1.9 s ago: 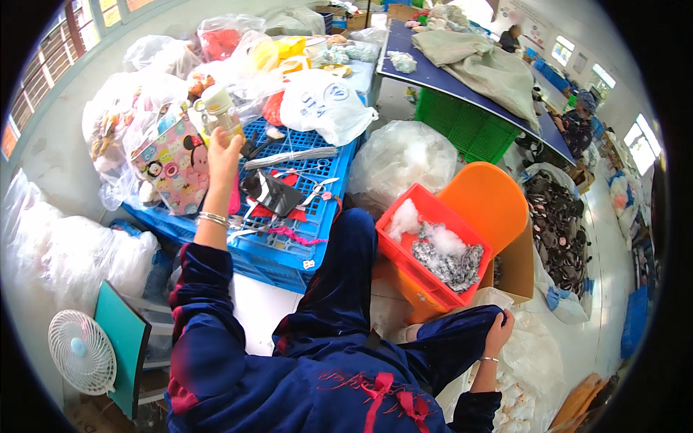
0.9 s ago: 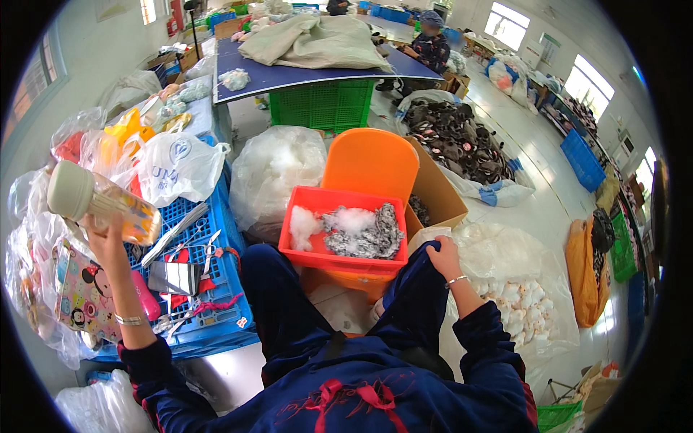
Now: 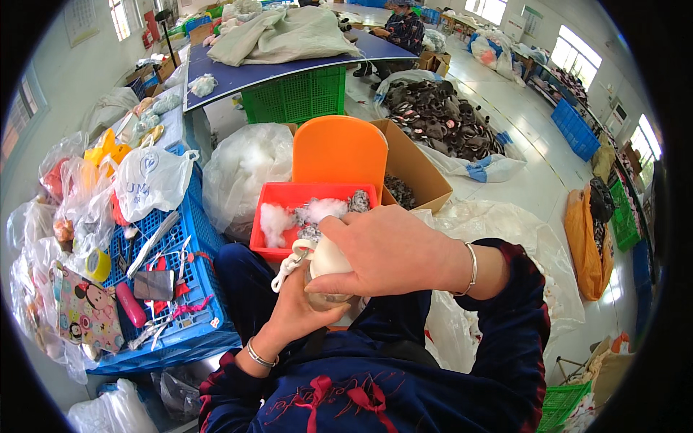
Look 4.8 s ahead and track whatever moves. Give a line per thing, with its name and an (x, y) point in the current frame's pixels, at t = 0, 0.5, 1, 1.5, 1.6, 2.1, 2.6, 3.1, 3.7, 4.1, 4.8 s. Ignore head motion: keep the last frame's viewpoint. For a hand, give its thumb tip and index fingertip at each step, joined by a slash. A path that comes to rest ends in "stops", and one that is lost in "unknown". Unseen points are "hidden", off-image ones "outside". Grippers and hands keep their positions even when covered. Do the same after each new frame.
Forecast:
clear water bottle: (328, 292) (341, 308) (368, 293) (418, 290) (422, 290) (420, 301) (371, 302) (323, 316) (297, 318) (296, 318) (297, 299)
cream bottle lid with strap: (334, 260) (357, 291) (401, 276) (466, 278) (466, 276) (429, 289) (393, 299) (332, 310) (307, 299) (290, 309) (311, 266)
left hand: (343, 309)/(327, 261) (355, 332)/(342, 276) (372, 300)/(364, 253) (423, 306)/(424, 262) (426, 305)/(426, 262) (428, 314)/(428, 280) (384, 336)/(382, 279) (346, 338)/(328, 287) (316, 340)/(289, 287) (322, 342)/(297, 289) (326, 323)/(294, 256)
right hand: (322, 285)/(345, 237) (363, 311)/(336, 258) (404, 289)/(406, 260) (464, 273)/(467, 262) (465, 279)/(468, 264) (462, 277)/(466, 271) (441, 280)/(429, 255) (335, 327)/(339, 293) (408, 165)/outside (296, 295)/(293, 261) unknown

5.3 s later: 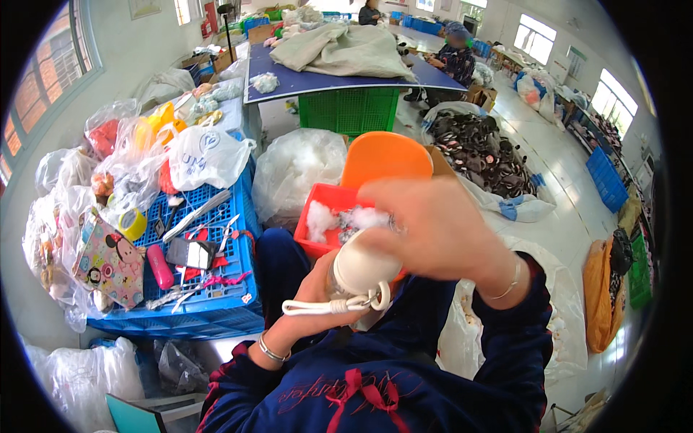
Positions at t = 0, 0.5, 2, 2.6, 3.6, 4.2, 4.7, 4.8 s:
clear water bottle: (349, 292) (345, 297) (352, 284) (349, 281) (363, 317) (363, 321) (360, 301) (360, 297)
cream bottle lid with strap: (367, 263) (365, 279) (338, 229) (337, 221) (286, 301) (325, 256) (354, 231) (355, 229)
small translucent spout cap: hidden hidden (374, 252) (387, 256) (416, 409) (408, 370) (396, 258) (388, 260)
left hand: (370, 309)/(351, 250) (360, 317)/(345, 267) (363, 310)/(349, 254) (361, 310)/(346, 248) (288, 291)/(316, 267) (379, 344)/(373, 286) (374, 325)/(369, 256) (375, 325)/(364, 253)
right hand: (360, 244)/(381, 220) (376, 296)/(363, 266) (372, 268)/(382, 245) (388, 269)/(389, 238) (406, 400)/(423, 417) (407, 368)/(410, 372) (383, 295)/(377, 258) (381, 289)/(376, 249)

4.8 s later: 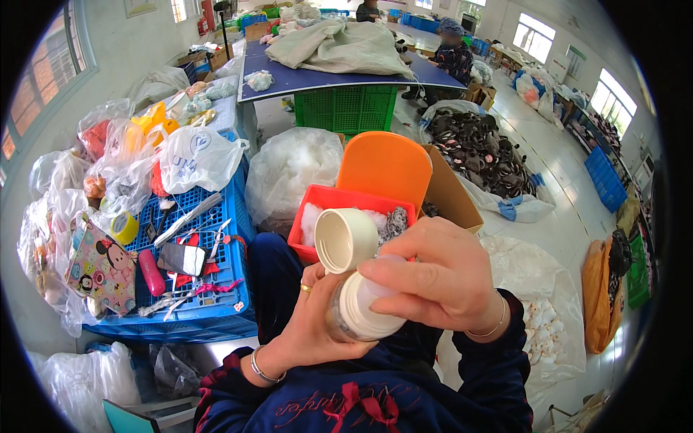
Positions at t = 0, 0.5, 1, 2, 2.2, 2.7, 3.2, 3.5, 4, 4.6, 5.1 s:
clear water bottle: (353, 312) (351, 300) (356, 294) (363, 308) (344, 300) (338, 296) (309, 282) (279, 274) (121, 200) (145, 182) (137, 197)
cream bottle lid with strap: (346, 239) (337, 234) (340, 231) (377, 223) (415, 232) (364, 258) (314, 244) (279, 237) (109, 167) (135, 159) (118, 175)
small translucent spout cap: (382, 281) (383, 253) (367, 242) (402, 284) (379, 258) hidden hidden hidden hidden hidden hidden
left hand: (370, 339)/(357, 266) (362, 333)/(346, 263) (371, 322)/(349, 259) (367, 343)/(366, 270) (351, 334)/(346, 252) (347, 322)/(340, 238) (330, 303)/(310, 228) (302, 296)/(273, 230) (134, 196)/(113, 180) (151, 181)/(135, 172) (141, 191)/(125, 182)
right hand: (375, 311)/(368, 270) (378, 274)/(376, 237) (386, 239)/(368, 223) (389, 239)/(385, 184) (430, 271)/(404, 193) (355, 266)/(373, 233) (338, 257)/(305, 216) (298, 248)/(266, 202) (393, 222)/(371, 201) (447, 228)/(431, 216) (410, 250)/(400, 239)

